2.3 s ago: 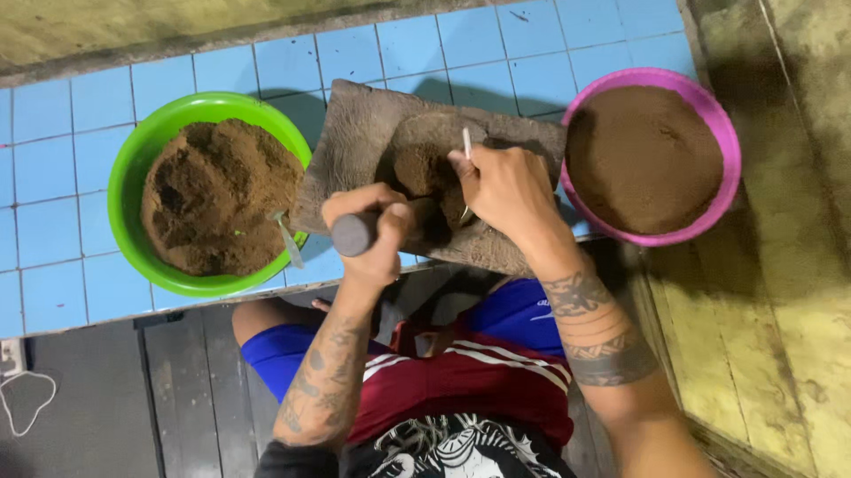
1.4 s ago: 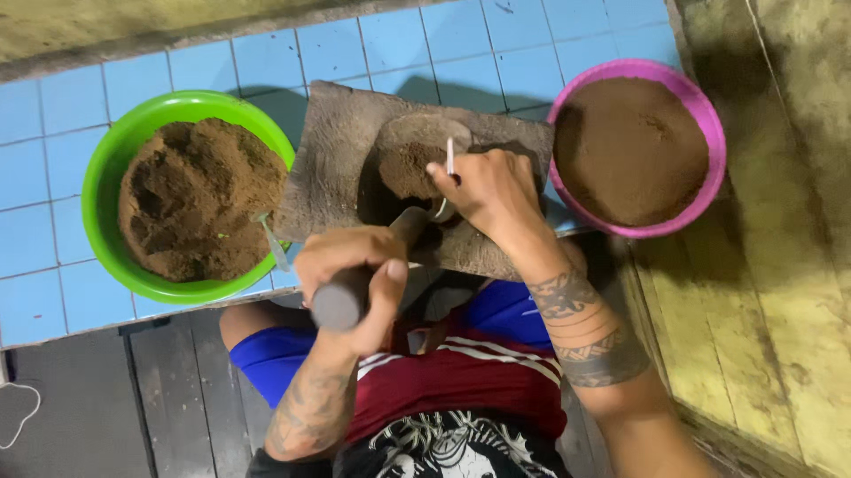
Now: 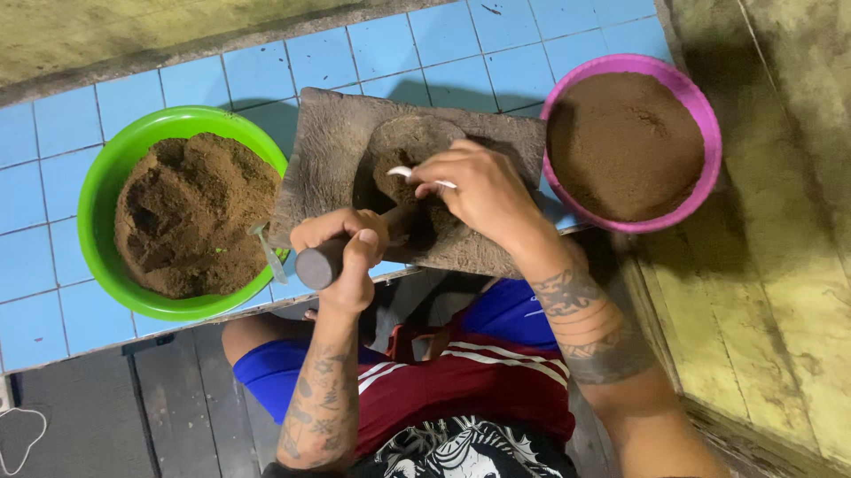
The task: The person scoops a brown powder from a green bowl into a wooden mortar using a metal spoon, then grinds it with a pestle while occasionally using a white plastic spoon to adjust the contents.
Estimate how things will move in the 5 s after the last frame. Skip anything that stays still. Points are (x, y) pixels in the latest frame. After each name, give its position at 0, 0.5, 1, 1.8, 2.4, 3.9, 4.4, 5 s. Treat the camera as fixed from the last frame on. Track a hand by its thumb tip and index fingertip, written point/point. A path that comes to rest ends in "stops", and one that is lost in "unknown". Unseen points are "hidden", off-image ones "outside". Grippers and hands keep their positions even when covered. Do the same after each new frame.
dark wooden pestle: (342, 251) (344, 250) (335, 254) (381, 288) (396, 270) (328, 245) (332, 247) (324, 248)
white plastic spoon: (420, 177) (436, 154) (422, 182) (462, 143) (463, 154) (411, 151) (455, 165) (456, 160)
left hand: (377, 228)/(372, 262) (380, 227)/(373, 261) (374, 230)/(368, 261) (426, 278)/(410, 313) (440, 252)/(415, 285) (373, 227)/(360, 258) (377, 225)/(362, 258) (370, 229)/(367, 259)
right hand: (428, 183)/(415, 182) (433, 160)/(426, 162) (428, 182)/(411, 189) (459, 123)/(468, 137) (452, 138)/(465, 153) (413, 149)/(397, 155) (461, 171)/(447, 174) (456, 161)/(449, 166)

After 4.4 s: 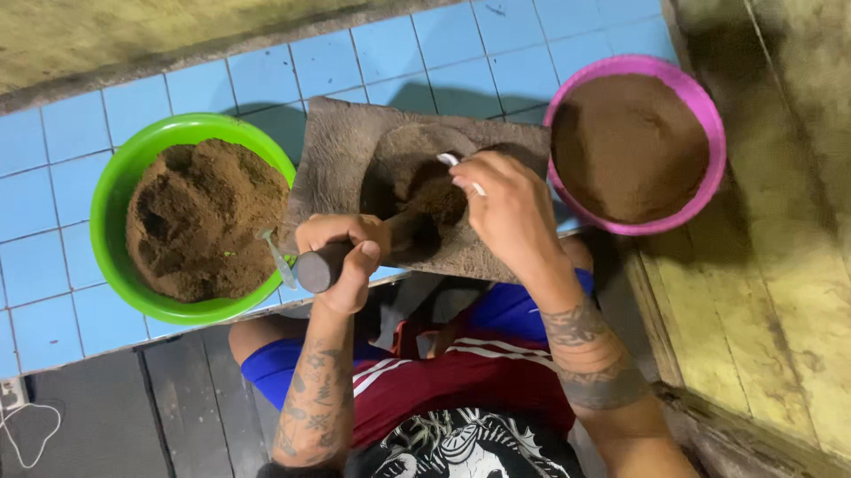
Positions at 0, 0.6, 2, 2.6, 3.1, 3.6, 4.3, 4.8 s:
dark wooden pestle: (340, 259) (333, 259) (406, 286) (390, 272) (362, 298) (373, 321) (380, 288) (375, 273)
white plastic spoon: (460, 173) (460, 168) (455, 180) (471, 155) (459, 157) (443, 163) (472, 164) (452, 175)
left hand: (385, 237)/(370, 268) (378, 240)/(374, 269) (447, 276)/(425, 296) (436, 248)/(419, 286) (405, 261)/(398, 301) (436, 294)/(402, 329) (425, 259)/(415, 296) (412, 250)/(395, 282)
right hand: (466, 179)/(452, 181) (461, 170)/(453, 174) (460, 178)/(455, 178) (470, 148)/(477, 160) (473, 160)/(457, 172) (467, 162)/(440, 170) (469, 142)/(474, 160) (452, 194)/(446, 198)

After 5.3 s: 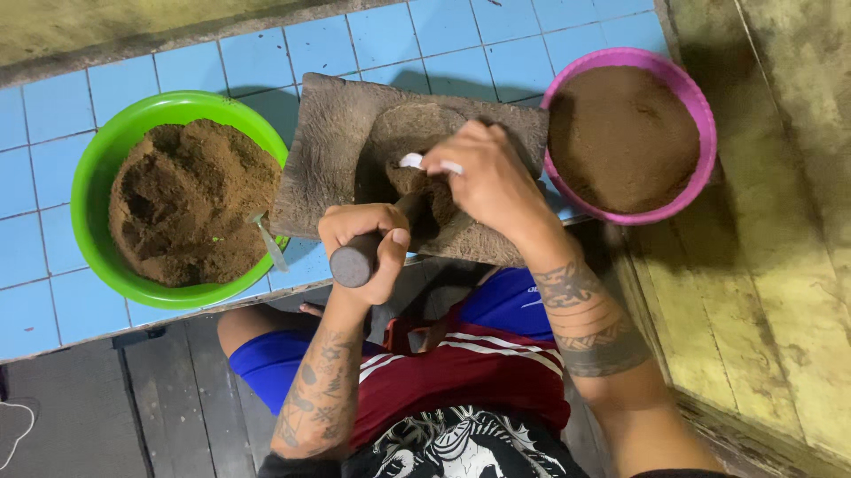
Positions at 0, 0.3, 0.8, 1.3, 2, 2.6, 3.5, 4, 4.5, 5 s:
dark wooden pestle: (366, 250) (362, 241) (363, 230) (368, 220) (376, 239) (381, 249) (377, 250) (395, 247) (385, 251) (376, 254)
white plastic spoon: (428, 163) (453, 148) (478, 116) (465, 130) (447, 161) (422, 171) (420, 154) (428, 136) (473, 156) (430, 149)
left hand: (408, 224)/(391, 260) (407, 215)/(387, 257) (402, 204)/(384, 243) (409, 194)/(394, 231) (418, 213)/(400, 250) (421, 230)/(404, 258) (418, 226)/(393, 260) (440, 224)/(416, 259) (429, 226)/(406, 260) (420, 231)/(397, 263)
right hand: (441, 160)/(425, 170) (438, 150)/(453, 166) (458, 122)/(471, 140) (449, 132)/(458, 147) (438, 166)/(448, 174) (437, 174)/(416, 181) (427, 156)/(417, 156) (427, 134)/(424, 138) (490, 152)/(472, 158) (450, 154)/(434, 169)

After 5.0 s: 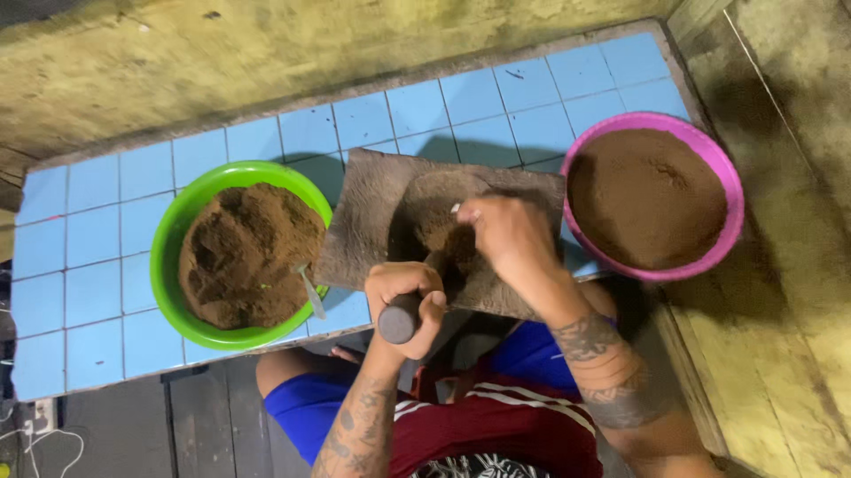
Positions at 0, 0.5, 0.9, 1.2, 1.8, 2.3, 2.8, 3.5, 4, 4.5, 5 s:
dark wooden pestle: (406, 307) (404, 307) (406, 305) (404, 306) (404, 305) (404, 305) (406, 312) (406, 283) (410, 299) (412, 305) (409, 322)
white plastic spoon: (457, 208) (459, 195) (449, 206) (457, 207) (482, 254) (441, 233) (478, 226) (483, 198) (476, 201) (476, 201) (484, 199)
left hand: (445, 287)/(424, 315) (443, 285)/(421, 313) (446, 283)/(422, 313) (442, 286)/(423, 314) (443, 285)/(423, 312) (443, 284)/(423, 311) (442, 289)/(426, 317) (440, 263)/(421, 294) (451, 279)/(427, 310) (451, 285)/(430, 315) (451, 300)/(432, 333)
right hand: (475, 213)/(461, 226) (480, 197)/(456, 200) (460, 203)/(447, 206) (469, 204)/(460, 215) (496, 255)/(483, 258) (456, 222)/(439, 228) (490, 224)/(484, 224) (487, 188)/(485, 198) (475, 201)/(470, 208) (479, 201)/(468, 207) (487, 187)/(488, 204)

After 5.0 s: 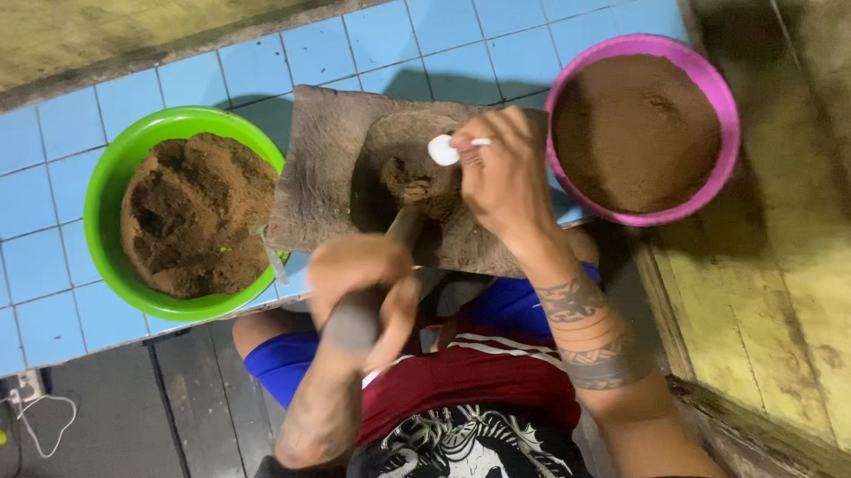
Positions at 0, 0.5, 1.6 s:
dark wooden pestle: (366, 300) (366, 268) (380, 278)
white plastic spoon: (456, 147) (437, 173) (394, 173)
left hand: (413, 275)/(394, 309) (409, 253)/(392, 284) (427, 263)/(399, 287)
right hand: (458, 134)/(461, 153) (450, 182)/(438, 180) (402, 168)/(398, 176)

